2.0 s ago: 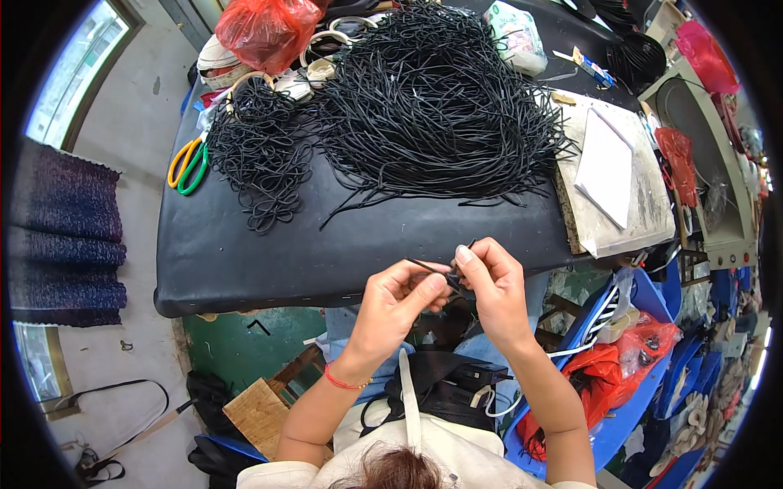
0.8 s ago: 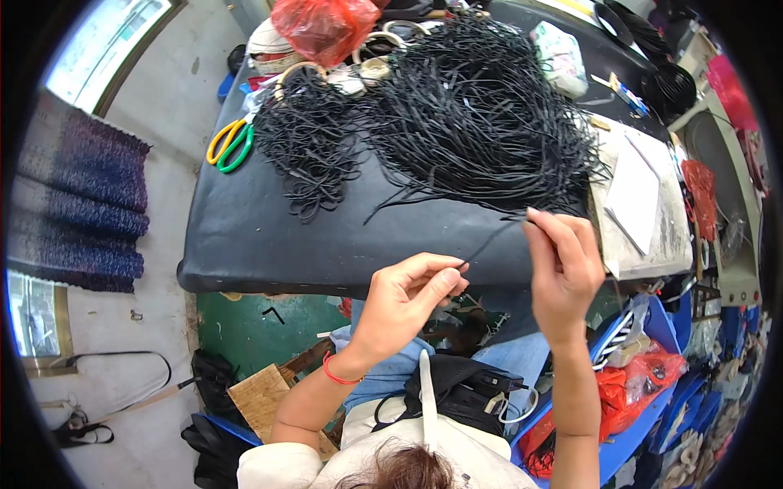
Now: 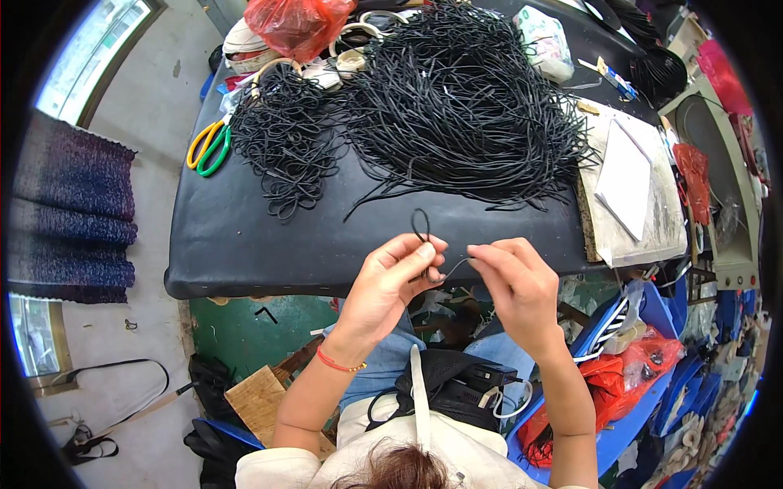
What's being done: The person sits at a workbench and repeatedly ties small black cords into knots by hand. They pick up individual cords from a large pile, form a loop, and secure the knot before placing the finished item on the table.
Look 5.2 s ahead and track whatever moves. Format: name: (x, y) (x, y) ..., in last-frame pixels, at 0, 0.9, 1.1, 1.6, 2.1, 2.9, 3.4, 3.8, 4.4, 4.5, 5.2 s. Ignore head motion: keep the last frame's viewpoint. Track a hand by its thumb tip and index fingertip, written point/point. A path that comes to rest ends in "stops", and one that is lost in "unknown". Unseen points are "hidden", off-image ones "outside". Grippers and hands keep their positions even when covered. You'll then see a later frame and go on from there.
black cord: (427, 248) (470, 265) (458, 256) (456, 260) (467, 287) (469, 276) (466, 279) (472, 285) (484, 270) (479, 270) (472, 281)
left hand: (423, 247)/(438, 244) (451, 274)/(461, 253) (444, 263)/(451, 248) (449, 270)/(445, 253) (461, 297)/(455, 252) (465, 286)/(469, 281) (463, 289)/(465, 286) (466, 294)/(470, 289) (473, 288)/(471, 271) (479, 275)/(475, 251) (473, 283)/(485, 283)
right hand: (480, 263)/(478, 249) (473, 270)/(472, 262) (468, 286)/(462, 275) (460, 273)/(467, 256) (476, 251)/(469, 256) (492, 237)/(480, 243) (479, 288)/(469, 277) (484, 269)/(472, 270) (493, 242)/(486, 261) (503, 238)/(490, 256) (487, 245)/(473, 265)

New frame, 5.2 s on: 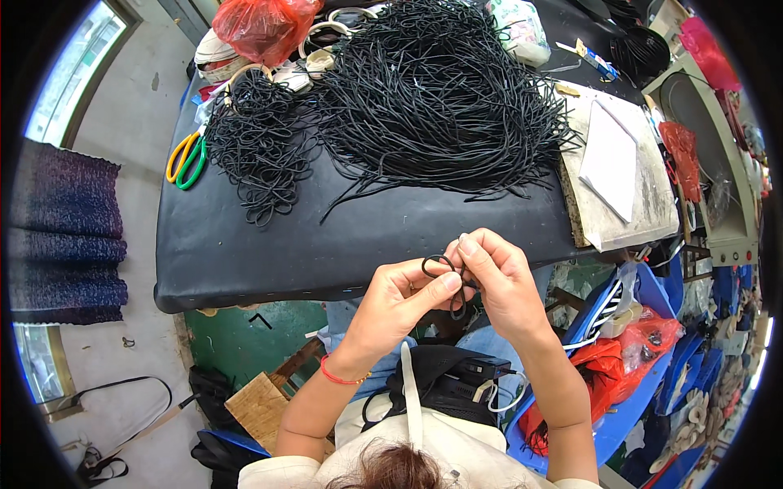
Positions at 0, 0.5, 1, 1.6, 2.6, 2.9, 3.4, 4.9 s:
black cord: (453, 276) (450, 251) (453, 259) (444, 259) (451, 272) (455, 266) (262, 213) hidden
left hand: (454, 278)/(467, 278) (438, 255)/(442, 243) (449, 272)/(450, 262) (438, 264)/(441, 262) (452, 276)/(451, 271) (448, 273)/(454, 269) (289, 204)/(283, 199) (419, 269)/(426, 261)
right hand: (467, 238)/(454, 259) (468, 263)/(464, 256) (467, 264)/(464, 258) (468, 269)/(454, 259) (459, 258)/(465, 264) (467, 245)/(465, 262) (434, 191)/(434, 185) (501, 199)/(507, 185)

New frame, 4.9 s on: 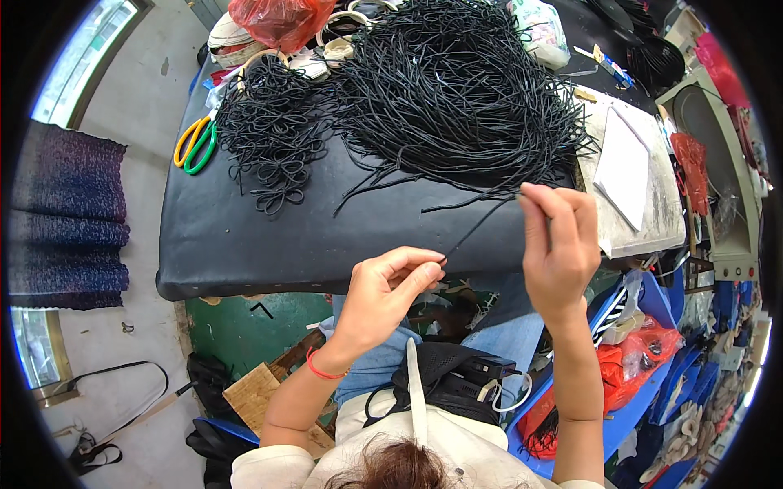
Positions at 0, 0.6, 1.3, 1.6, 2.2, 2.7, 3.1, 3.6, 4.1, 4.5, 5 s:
black cord: (475, 229) (419, 222) (441, 265) (455, 257) (455, 254) (443, 266) (463, 279) (464, 288) (454, 292) (477, 279) (466, 262)
left hand: (434, 266)/(441, 258) (416, 233)/(428, 230) (431, 268)/(435, 264) (434, 267)/(444, 253) (441, 268)/(442, 252) (449, 284)/(439, 244) (466, 292)/(460, 267) (468, 298)/(465, 285) (461, 303)/(459, 295) (470, 290)/(466, 283) (459, 273)/(461, 265)
right hand: (522, 200)/(531, 186) (454, 257)/(452, 238) (491, 273)/(482, 258) (468, 269)/(468, 263) (459, 276)/(457, 269) (456, 265)/(459, 246) (468, 252)/(468, 257) (470, 254)/(473, 256) (473, 269)/(469, 284) (477, 250)/(487, 272) (479, 260)/(474, 261)

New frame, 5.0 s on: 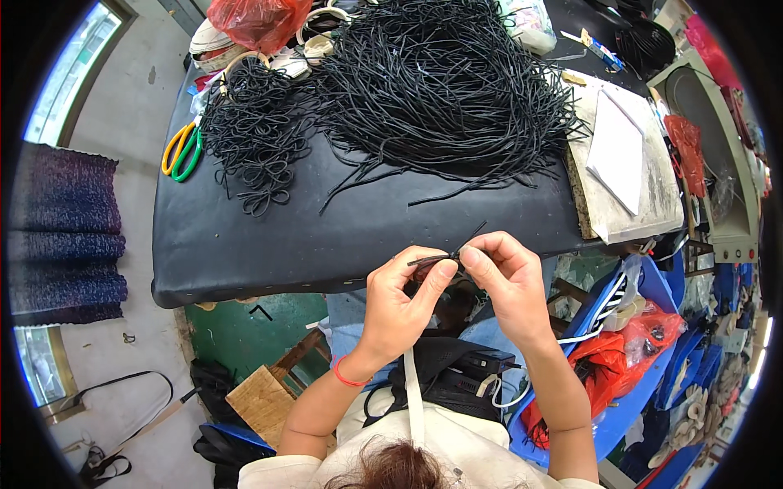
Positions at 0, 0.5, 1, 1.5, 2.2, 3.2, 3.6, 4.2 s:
black cord: (453, 256) (465, 265) (452, 251) (445, 245) (275, 182) hidden hidden hidden
black cord: (456, 193) (456, 193) (456, 193) (456, 193) (441, 193) (400, 223) (398, 248) (440, 241)
left hand: (448, 266)/(450, 259) (458, 279)/(460, 268) (450, 256)/(452, 261) (392, 219)/(434, 239) (289, 185)/(270, 168) (392, 234)/(399, 234) (360, 221)/(371, 214) (434, 253)/(444, 251)
right hand: (467, 252)/(463, 254) (468, 243)/(471, 250) (465, 243)/(469, 260) (504, 208)/(456, 234) (453, 202)/(449, 194) (424, 263)/(424, 237) (450, 255)/(447, 242) (468, 258)/(466, 246)

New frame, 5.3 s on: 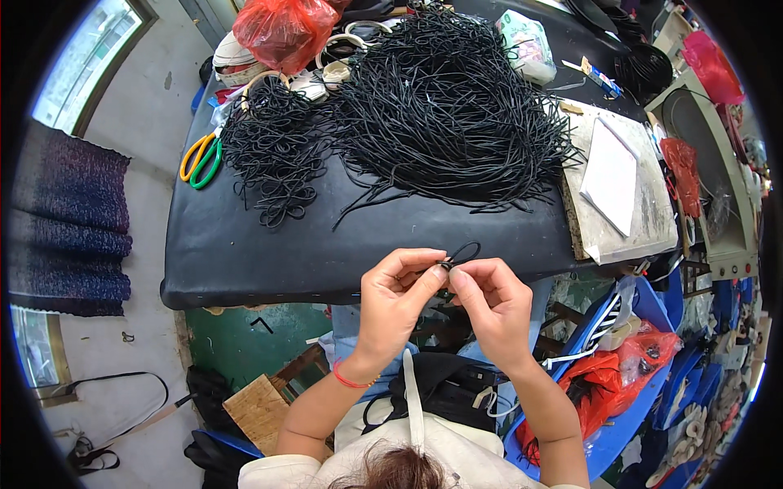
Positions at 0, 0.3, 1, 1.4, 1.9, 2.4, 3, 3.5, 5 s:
black cord: (453, 260) (445, 270) (463, 282) (462, 284) (452, 264) (452, 256) (454, 275) (457, 289) (454, 274)
left hand: (439, 270)/(442, 254) (442, 284)/(428, 244) (455, 291)/(455, 281) (455, 297)/(459, 292) (449, 275)/(456, 276) (441, 257)/(448, 257) (451, 279)/(466, 282) (455, 288)/(471, 290) (428, 260)/(448, 262)
right hand: (454, 278)/(454, 275) (453, 271)/(466, 266) (475, 248)/(470, 262) (469, 257)/(474, 285) (468, 254)/(462, 259) (462, 270)/(454, 270) (464, 255)/(452, 263) (466, 236)/(455, 269) (501, 249)/(456, 271)

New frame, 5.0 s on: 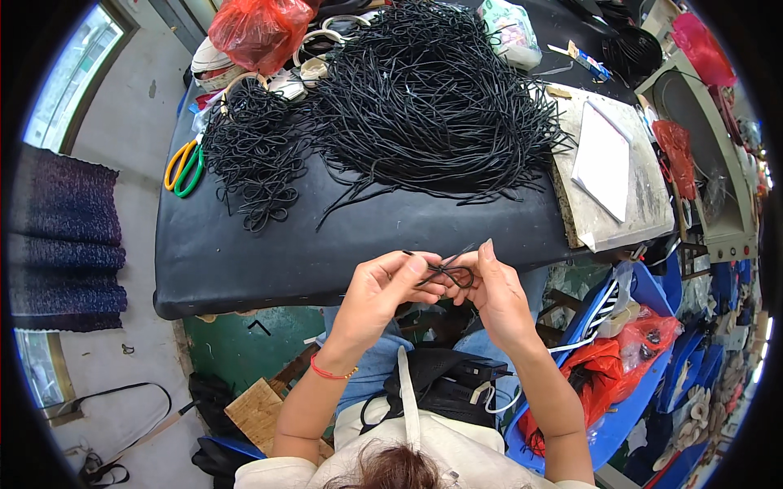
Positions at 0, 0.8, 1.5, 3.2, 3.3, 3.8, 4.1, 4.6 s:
black cord: (442, 270) (256, 213) hidden hidden hidden hidden hidden hidden
black cord: hidden hidden (401, 229) (417, 246) (429, 265) (426, 249) (432, 261) (423, 266)
left hand: (415, 257)/(436, 258) (261, 205)/(250, 193) (386, 234)/(393, 206) (416, 263)/(423, 264) (415, 270)/(419, 265) (414, 262)/(425, 245) (417, 270)/(422, 256) (426, 284)/(410, 249)
right hand: (490, 242)/(445, 267) (429, 199)/(432, 194) (415, 234)/(418, 223) (458, 262)/(459, 250) (463, 266)/(459, 255) (446, 284)/(440, 268) (441, 293)/(428, 280) (433, 269)/(447, 261)

